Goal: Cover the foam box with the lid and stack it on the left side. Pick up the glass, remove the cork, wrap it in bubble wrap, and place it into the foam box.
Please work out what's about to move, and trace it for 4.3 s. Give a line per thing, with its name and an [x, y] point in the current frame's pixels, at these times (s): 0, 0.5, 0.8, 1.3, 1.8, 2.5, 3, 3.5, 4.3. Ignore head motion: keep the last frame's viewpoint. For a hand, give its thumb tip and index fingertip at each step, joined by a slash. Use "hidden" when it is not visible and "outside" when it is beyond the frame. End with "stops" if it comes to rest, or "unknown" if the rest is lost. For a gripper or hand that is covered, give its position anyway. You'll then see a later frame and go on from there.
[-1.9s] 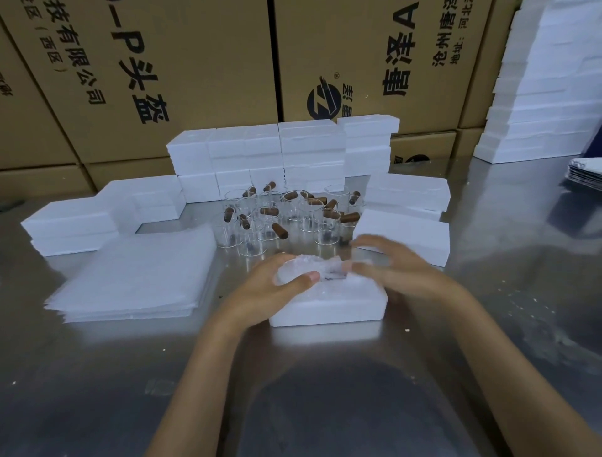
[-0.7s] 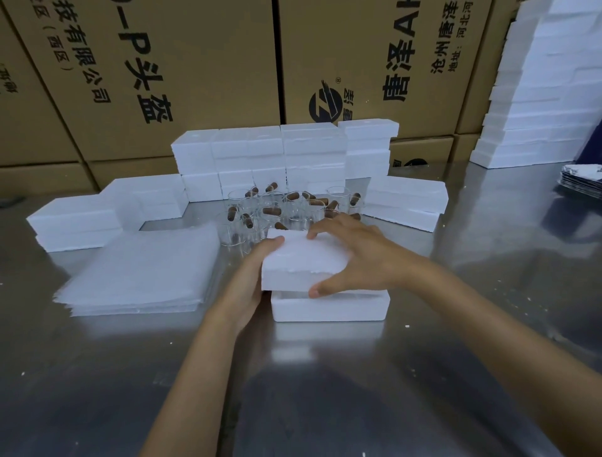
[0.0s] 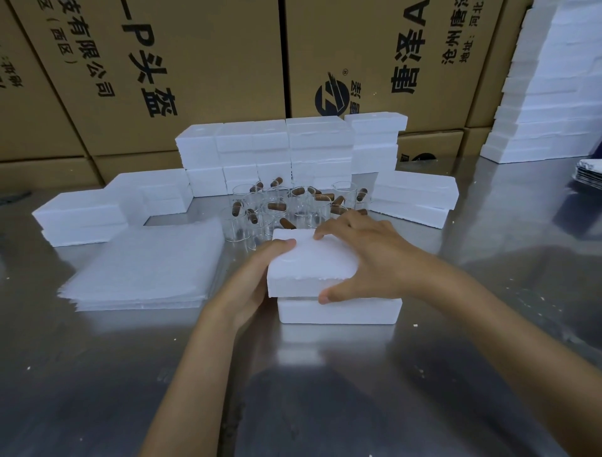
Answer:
white foam box base: [340, 310] [340, 310] [340, 310] [342, 313] [304, 280] [71, 223] [61, 243] [52, 259] [63, 257]
white foam lid: [324, 264] [332, 267] [334, 270] [339, 269] [310, 237] [54, 196] [53, 216] [52, 232] [58, 230]
left hand: [295, 244]/[301, 245] [302, 246]/[304, 245] [304, 250]/[303, 249] [302, 243]/[285, 241] [269, 218]/[259, 221] [21, 185]/[4, 235] unknown
right hand: [318, 298]/[314, 237] [324, 302]/[317, 241] [324, 303]/[321, 245] [353, 287]/[365, 217] [332, 283]/[354, 206] [269, 269]/[297, 223] [274, 276]/[287, 240] [277, 271]/[287, 246] [453, 183]/[482, 190]

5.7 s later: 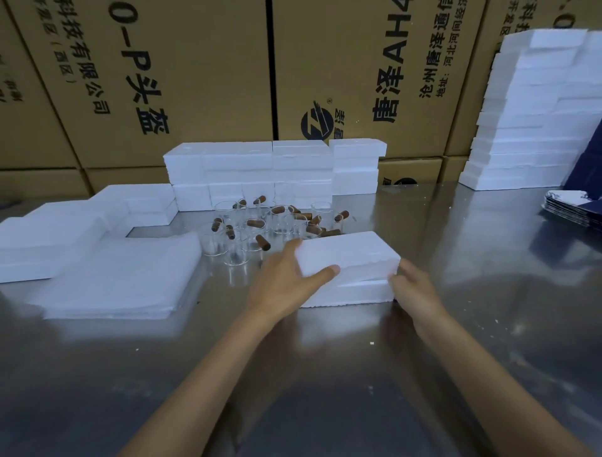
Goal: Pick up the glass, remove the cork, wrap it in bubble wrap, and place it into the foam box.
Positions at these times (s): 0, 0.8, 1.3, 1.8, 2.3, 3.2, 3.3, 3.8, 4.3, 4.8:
white foam box base: [348, 291] [312, 297] [294, 302] stops
white foam lid: [347, 257] [223, 277] [231, 281] [203, 277] stops
glass cup with wooden handle: [312, 235] [312, 235] [312, 235] [306, 244] [289, 228] [283, 240] stops
left hand: [337, 265]/[304, 241] [223, 312]/[191, 264] [223, 302]/[201, 252] [270, 257]/[278, 245] [287, 251]/[273, 202] [285, 264]/[270, 214] [291, 256]/[264, 211] [281, 254]/[259, 206] [284, 256]/[266, 217] [281, 259]/[268, 214]
right hand: [395, 279]/[377, 258] [378, 286]/[363, 274] [362, 269]/[361, 264] [297, 245]/[311, 242] [265, 239]/[293, 206] [257, 253]/[302, 241] [270, 246]/[299, 240] [266, 249]/[294, 229] [286, 238]/[288, 227] [296, 240]/[277, 237]

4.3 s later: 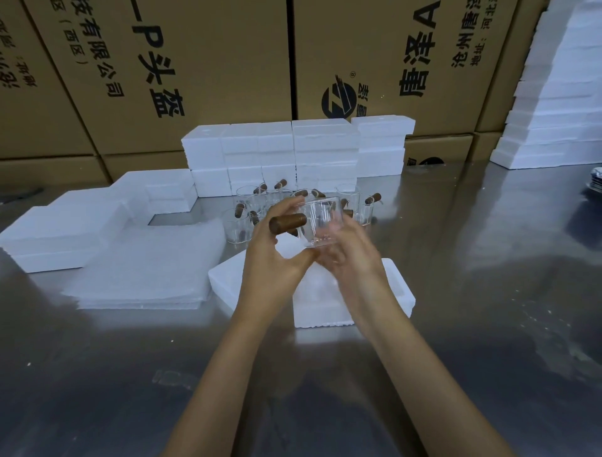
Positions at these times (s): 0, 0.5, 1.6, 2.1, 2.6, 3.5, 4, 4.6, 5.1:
glass cup with wooden handle: [321, 222] [323, 224] [312, 229] [321, 218] [314, 222] [338, 212] [314, 211] [333, 225] [320, 226]
bubble wrap sheet: hidden hidden hidden hidden [144, 261] [148, 256] [277, 236] [344, 223] [331, 238]
left hand: [320, 245]/[301, 202] [317, 248]/[304, 200] [305, 248]/[297, 201] [332, 245]/[296, 195] [336, 240]/[301, 209] [162, 264]/[173, 255] [258, 235]/[266, 233] [325, 262]/[330, 263] [268, 211]/[268, 197]
right hand: [327, 225]/[324, 213] [337, 227]/[314, 225] [347, 230]/[342, 222] [359, 220]/[350, 222] [353, 219]/[340, 258] [353, 229]/[342, 240] [333, 233]/[325, 239] [346, 236]/[331, 235] [335, 247]/[319, 241]

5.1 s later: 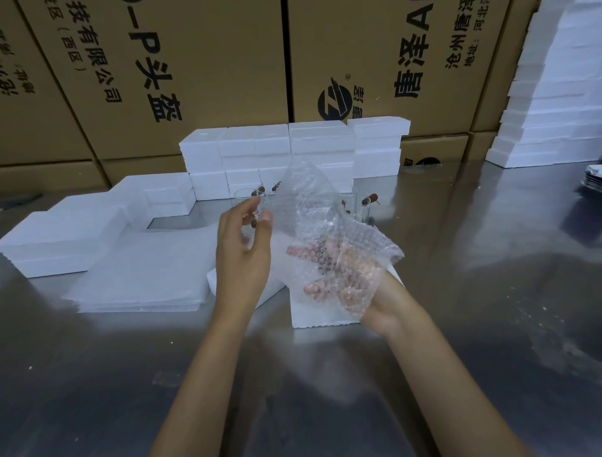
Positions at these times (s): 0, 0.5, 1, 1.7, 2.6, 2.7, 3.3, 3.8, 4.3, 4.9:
glass cup with wooden handle: [315, 226] [305, 234] [296, 242] [281, 233] [308, 265] [308, 265] [255, 315] [268, 331] [257, 334] [261, 330]
bubble wrap sheet: [325, 237] [335, 244] [325, 254] [307, 200] [309, 244] [308, 255] [249, 316] [259, 337] [249, 342] [254, 339]
left hand: [265, 213]/[264, 199] [292, 239]/[291, 214] [307, 241]/[295, 214] [297, 235]/[295, 225] [299, 247]/[307, 218] [299, 245]/[314, 226] [248, 294]/[257, 277] [257, 314]/[261, 325] [239, 308]/[261, 299] [259, 343]/[271, 297]

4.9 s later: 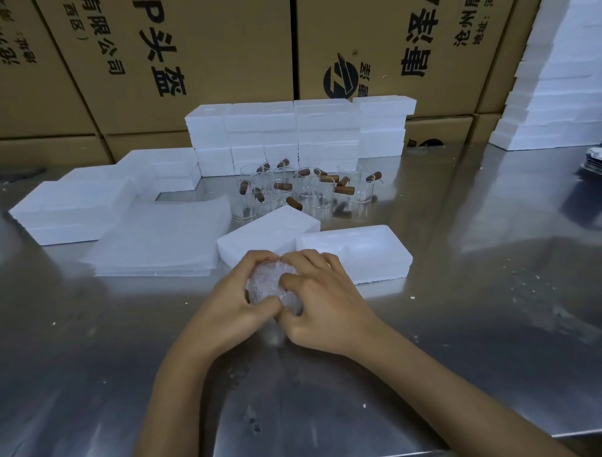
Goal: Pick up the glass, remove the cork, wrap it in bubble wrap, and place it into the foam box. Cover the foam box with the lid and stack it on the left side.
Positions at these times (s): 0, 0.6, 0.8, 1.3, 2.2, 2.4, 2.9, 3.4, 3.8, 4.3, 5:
white foam box base: [355, 254] [355, 254] [355, 254] [355, 254] [361, 274] [361, 275] [353, 278] [345, 265] [348, 262] [262, 298] [135, 352]
white foam lid: [268, 236] [268, 236] [268, 236] [268, 236] [356, 232] [354, 241] [350, 244] [342, 230] [346, 229] [260, 257] [129, 309]
glass cup with wooden handle: [273, 289] [313, 231] [331, 233] [326, 246] hidden hidden hidden hidden hidden hidden hidden
bubble wrap sheet: [273, 287] [315, 229] [332, 231] [327, 244] hidden hidden hidden hidden hidden hidden hidden
left hand: [273, 299]/[282, 260] [321, 252]/[308, 201] [338, 245]/[326, 204] [332, 247]/[318, 221] [337, 267]/[354, 205] [334, 272]/[353, 214] [330, 277]/[345, 215] [326, 265]/[307, 207] [333, 260]/[305, 210] [253, 236]/[255, 228] [233, 299]/[221, 250]
right hand: [284, 310]/[282, 295] [350, 231]/[346, 212] [359, 229]/[353, 213] [353, 245]/[345, 231] [366, 281]/[375, 226] [368, 281]/[378, 215] [369, 273]/[374, 223] [375, 257]/[376, 232] [373, 247]/[376, 235] [314, 290]/[308, 259] [270, 308]/[249, 293]

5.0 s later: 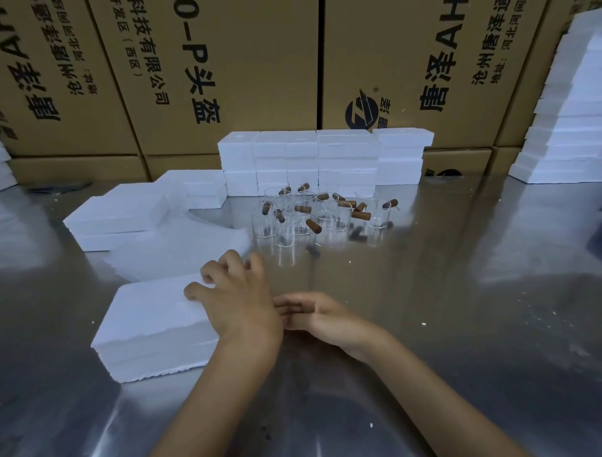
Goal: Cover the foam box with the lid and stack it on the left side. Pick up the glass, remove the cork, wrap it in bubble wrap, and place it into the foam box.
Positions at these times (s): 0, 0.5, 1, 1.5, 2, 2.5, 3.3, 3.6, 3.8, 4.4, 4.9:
white foam box base: [160, 354] [60, 348] [67, 279] [72, 283] [105, 283] stops
white foam lid: [158, 314] [57, 307] [66, 253] [72, 254] [101, 255] stops
white foam box base: [348, 162] [348, 162] [348, 162] [348, 162] [348, 162] [350, 159] [356, 214] [359, 285] [353, 276] stops
white foam lid: [348, 141] [348, 141] [348, 141] [348, 141] [348, 141] [351, 139] [359, 185] [362, 247] [390, 217] [411, 231] [411, 231]
left hand: [252, 312]/[244, 266] [159, 300]/[151, 266] [132, 282]/[127, 238] [157, 268]/[150, 229] [320, 191]/[315, 172] [322, 165]/[318, 156] [308, 215]/[315, 189] [313, 289]/[322, 255] [339, 228]/[342, 217] [360, 242]/[355, 255] [315, 227]/[320, 237]
right hand: [285, 323]/[266, 307] [291, 316]/[275, 305] [290, 312]/[274, 303] [300, 306]/[281, 299] [412, 209]/[409, 208] [376, 172]/[380, 154] [397, 219]/[391, 196] [406, 297]/[396, 262] [434, 261]/[418, 223] [421, 220]/[414, 204] [338, 222]/[333, 218]

